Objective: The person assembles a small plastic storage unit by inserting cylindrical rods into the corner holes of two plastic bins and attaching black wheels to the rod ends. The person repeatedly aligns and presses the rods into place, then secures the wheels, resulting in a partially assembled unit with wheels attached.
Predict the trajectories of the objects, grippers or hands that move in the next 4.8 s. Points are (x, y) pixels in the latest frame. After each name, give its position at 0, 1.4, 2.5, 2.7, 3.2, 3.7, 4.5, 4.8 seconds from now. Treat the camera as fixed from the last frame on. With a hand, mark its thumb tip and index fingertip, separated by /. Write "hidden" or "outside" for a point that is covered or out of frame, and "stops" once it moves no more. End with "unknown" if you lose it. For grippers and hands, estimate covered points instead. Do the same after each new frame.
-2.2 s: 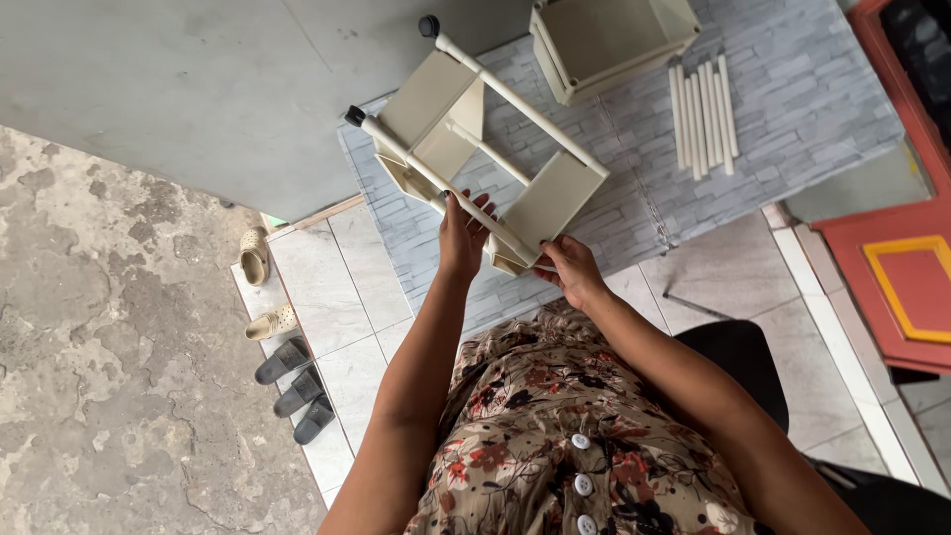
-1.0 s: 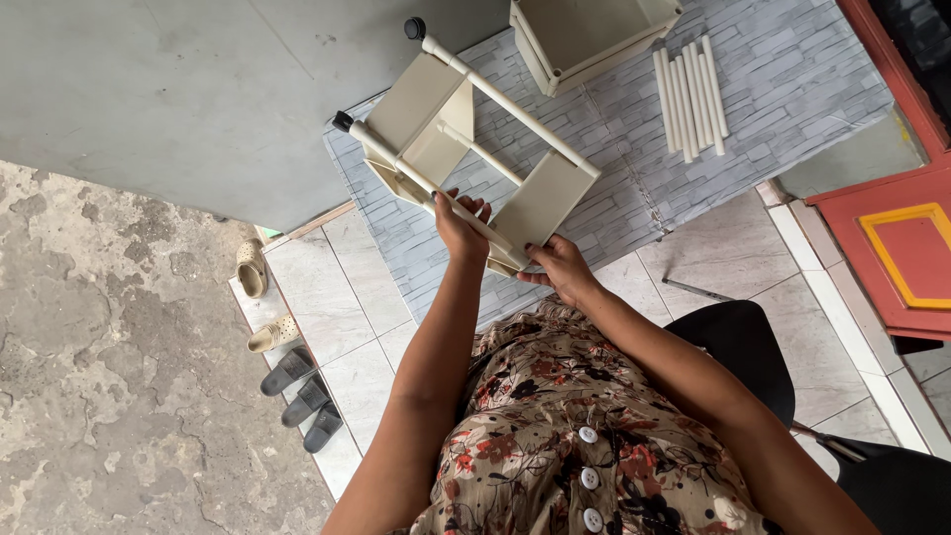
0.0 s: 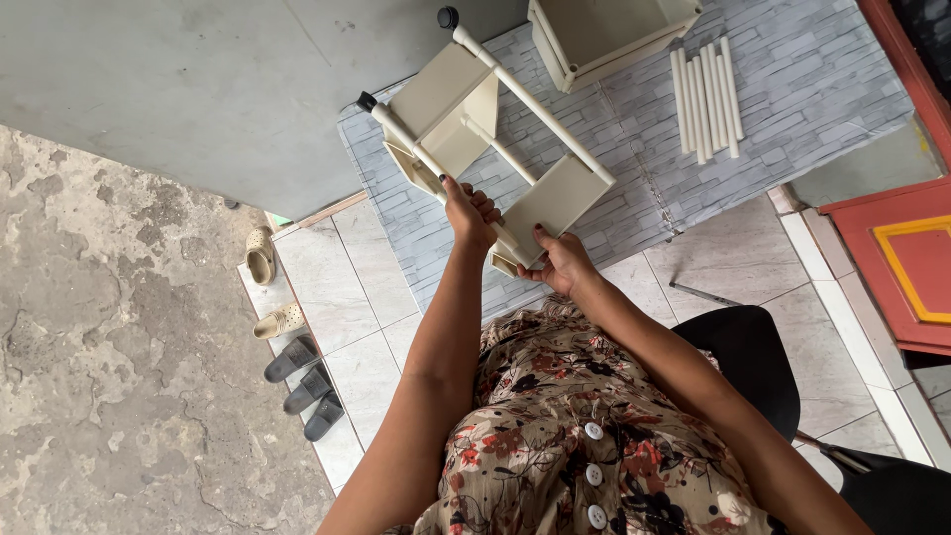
cream plastic wheeled storage cart: (487, 155) (497, 155) (519, 208) (522, 205) (525, 176) (570, 179) (554, 187) (563, 113)
white plastic rod: (499, 150) hidden hidden hidden (566, 265) (625, 261) (628, 249) (606, 225)
white plastic rod: (535, 107) (540, 88) (515, 162) (524, 161) (523, 140) (558, 157) (540, 168) hidden
white plastic rod: (453, 186) (472, 164) (496, 129) (510, 119) (505, 87) (505, 100) (466, 141) (471, 89)
left hand: (441, 176)/(467, 194) (472, 168)/(475, 162) (453, 161)/(460, 156) (517, 215)/(522, 213) (553, 249)/(547, 247) (578, 197)/(582, 213) (576, 175)/(566, 196) (533, 184)/(538, 193)
right hand: (539, 225)/(533, 231) (576, 188)/(578, 185) (565, 192)/(565, 180) (573, 182)/(569, 177) (592, 146)/(585, 156) (661, 123)/(650, 134) (634, 61)/(625, 113) (551, 136)/(575, 139)

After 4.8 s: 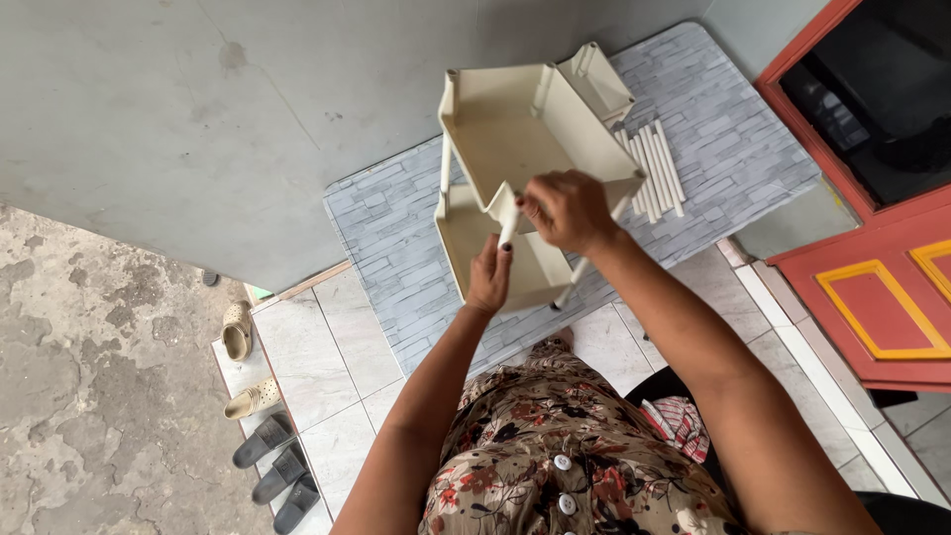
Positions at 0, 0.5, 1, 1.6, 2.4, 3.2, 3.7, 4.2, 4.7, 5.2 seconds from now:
cream plastic wheeled storage cart: (528, 181) (518, 171) (514, 176) (502, 200) (509, 234) (506, 235) (500, 244) (498, 238) (501, 236) (495, 246)
white plastic rod: (574, 276) (586, 239) (572, 249) (568, 267) (510, 305) (525, 249) (580, 237) (644, 229) (652, 205) (612, 200)
white plastic rod: hidden hidden hidden (517, 121) (493, 158) (491, 161) (489, 172) (486, 169) (483, 172) (476, 185)
white plastic rod: (446, 163) hidden hidden hidden (500, 209) (495, 202) (491, 206) (495, 194) hidden hidden
left hand: (506, 242)/(511, 251) (486, 273)/(487, 259) (450, 255)/(453, 244) (411, 257)/(425, 256) (437, 261)/(433, 285) (429, 270)/(432, 297) (429, 288)/(413, 283) (555, 249)/(540, 211) (586, 223)/(578, 191) (579, 229)/(567, 203)
right hand: (518, 201)/(539, 203) (505, 260)/(505, 254) (583, 252)/(583, 233) (515, 265)/(518, 257) (465, 310)/(493, 321) (505, 248)/(509, 258) (572, 216)/(580, 215) (642, 220)/(636, 208) (646, 213)/(651, 186) (612, 213)/(601, 196)

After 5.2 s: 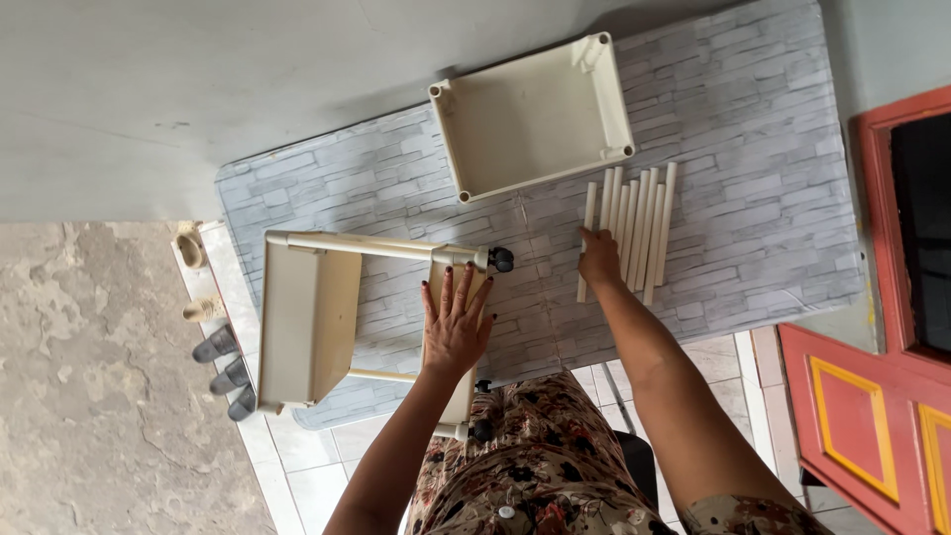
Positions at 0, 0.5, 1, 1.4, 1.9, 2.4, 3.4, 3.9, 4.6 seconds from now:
cream plastic wheeled storage cart: (371, 330) (371, 335) (400, 344) (357, 394) (381, 382) (391, 369) (402, 363) (398, 359) (382, 372)
white plastic rod: (585, 242) (604, 257) stops
white plastic rod: (361, 245) (363, 246) (383, 256) (349, 371) (362, 426) (370, 414) (387, 406) (375, 418) (341, 411)
white plastic rod: hidden hidden (399, 268) (333, 293) (369, 309) (379, 299) (389, 294) (383, 289) (368, 297)
left hand: (492, 317)/(489, 278) (416, 301)/(404, 264) (298, 295)/(295, 291) (212, 348)/(265, 326) (273, 371)/(292, 373) (277, 357)/(298, 374) (277, 345)/(291, 367) (279, 344)/(304, 358) (281, 357)/(251, 339)
right hand: (584, 254)/(579, 226) (515, 222)/(512, 210) (478, 271)/(474, 257) (461, 401)/(449, 391) (461, 457)/(450, 450) (393, 461)/(382, 448) (382, 416)/(400, 405) (374, 402)/(386, 403) (362, 413)/(369, 396)

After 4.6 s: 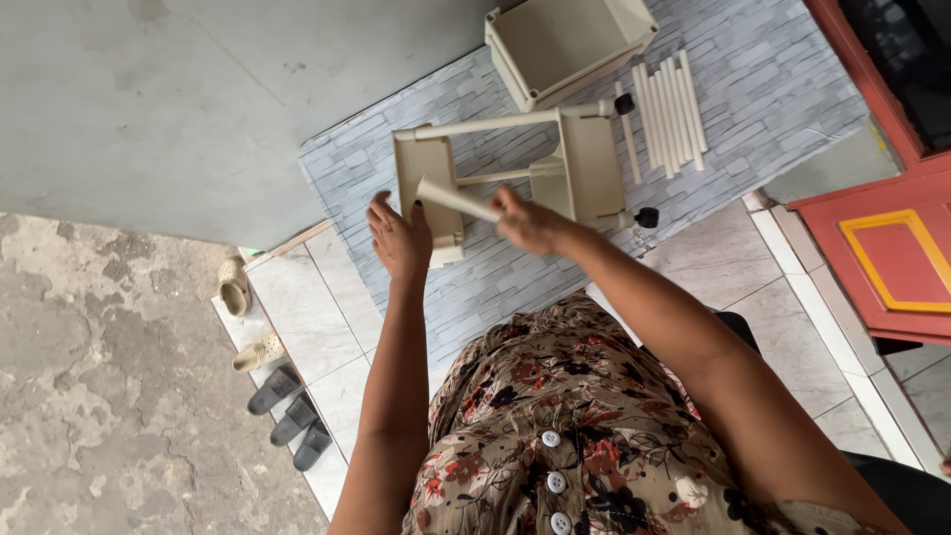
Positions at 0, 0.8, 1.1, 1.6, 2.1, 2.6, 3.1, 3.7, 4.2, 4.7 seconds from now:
cream plastic wheeled storage cart: (508, 184) (508, 184) (512, 169) (511, 158) (504, 168) (511, 196) (523, 231) (538, 239) stops
white plastic rod: (487, 211) (697, 154) (674, 147) (635, 126) (644, 130) stops
white plastic rod: (487, 123) (488, 126) (495, 120) (486, 117) (483, 123) (487, 144) (503, 176) (517, 188) stops
left hand: (416, 207)/(390, 196) (611, 152)/(594, 106) (615, 139)/(598, 98) (605, 139)/(587, 107) (605, 140)/(580, 103) (434, 190)/(405, 169) (422, 242)/(412, 219) (433, 196)/(439, 221) (436, 203)/(446, 232) (434, 202)/(444, 230)
right hand: (498, 226)/(498, 217) (686, 154)/(688, 135) (660, 164)/(666, 154) (633, 159)/(624, 144) (637, 132)/(633, 123) (570, 134)/(565, 117) (569, 184)/(558, 161) (517, 206)/(510, 187) (511, 202)/(513, 196) (504, 200)/(507, 188)

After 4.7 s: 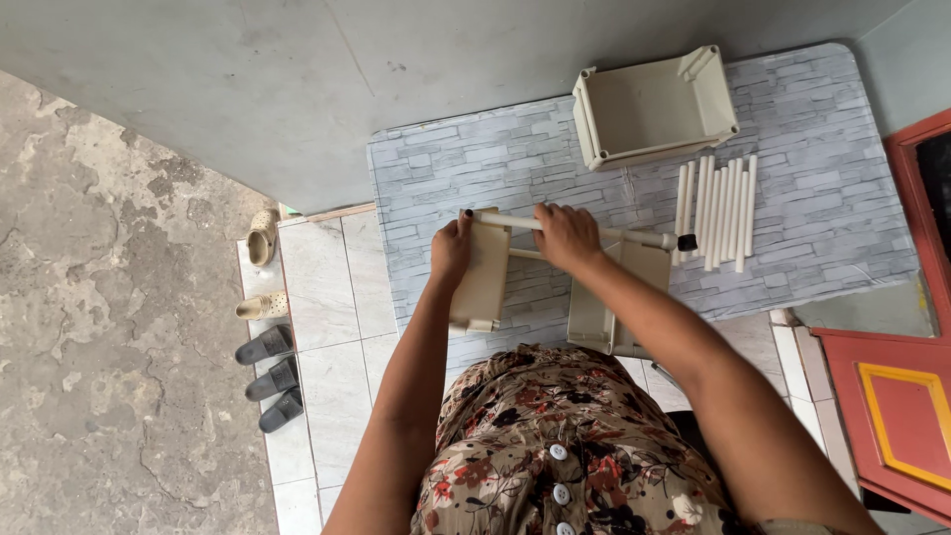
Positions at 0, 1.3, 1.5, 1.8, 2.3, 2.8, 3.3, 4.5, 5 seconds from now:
cream plastic wheeled storage cart: (556, 279) (558, 278) (555, 273) (549, 273) (549, 280) (551, 276) (547, 274) (535, 281) (521, 284)
white plastic rod: (547, 224) (548, 226) (544, 219) (535, 221) (536, 225) (542, 224) (535, 247) (643, 161) (715, 222)
left hand: (468, 212)/(468, 240) (466, 214)/(470, 241) (462, 213)/(469, 233) (455, 213)/(460, 238) (454, 216)/(459, 244) (446, 216)/(452, 238) (451, 214)/(459, 236) (516, 212)/(484, 184) (645, 217)/(639, 194)
right hand: (534, 231)/(541, 220) (539, 231)/(538, 228) (535, 220)/(531, 215) (519, 235)/(530, 225) (510, 207)/(533, 237) (523, 208)/(542, 230) (517, 230)/(535, 250) (631, 170)/(632, 156) (705, 219)/(717, 209)

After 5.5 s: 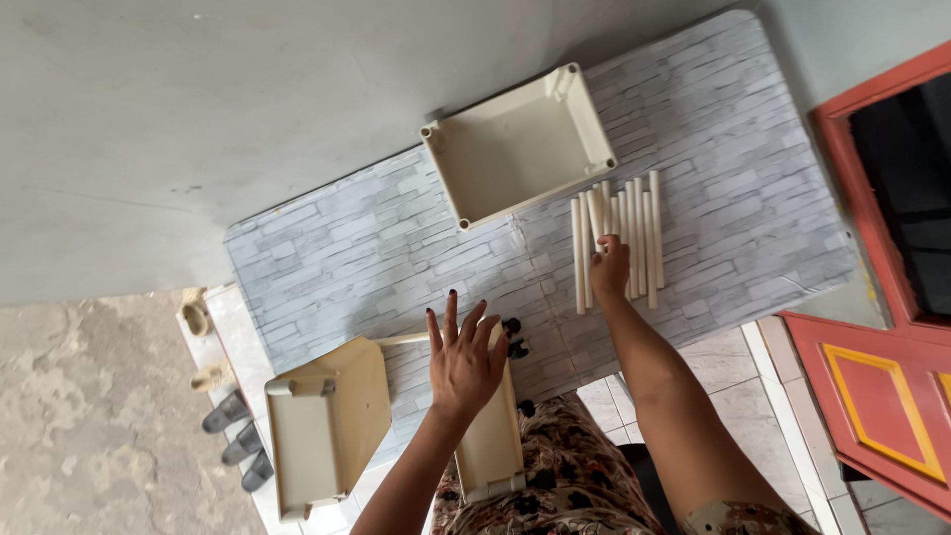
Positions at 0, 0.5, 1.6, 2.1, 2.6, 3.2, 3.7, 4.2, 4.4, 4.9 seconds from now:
cream plastic wheeled storage cart: (394, 416) (394, 416) (396, 433) (400, 369) (423, 363) (423, 385) (437, 370) stops
left hand: (505, 336)/(493, 316) (490, 325)/(479, 307) (273, 384)/(294, 378) (321, 428)/(328, 408) (365, 460)/(370, 440) (345, 386)/(335, 364) (311, 313)/(320, 304) (326, 309)/(332, 308) stops
right hand: (598, 251)/(602, 237) (594, 253)/(598, 241) (484, 371)/(497, 369) (492, 434)/(504, 433) (512, 458)/(523, 454) (491, 398)/(496, 389) (425, 315)/(417, 287) (416, 314)/(428, 308) (414, 317)/(429, 310) (416, 309)/(430, 302)

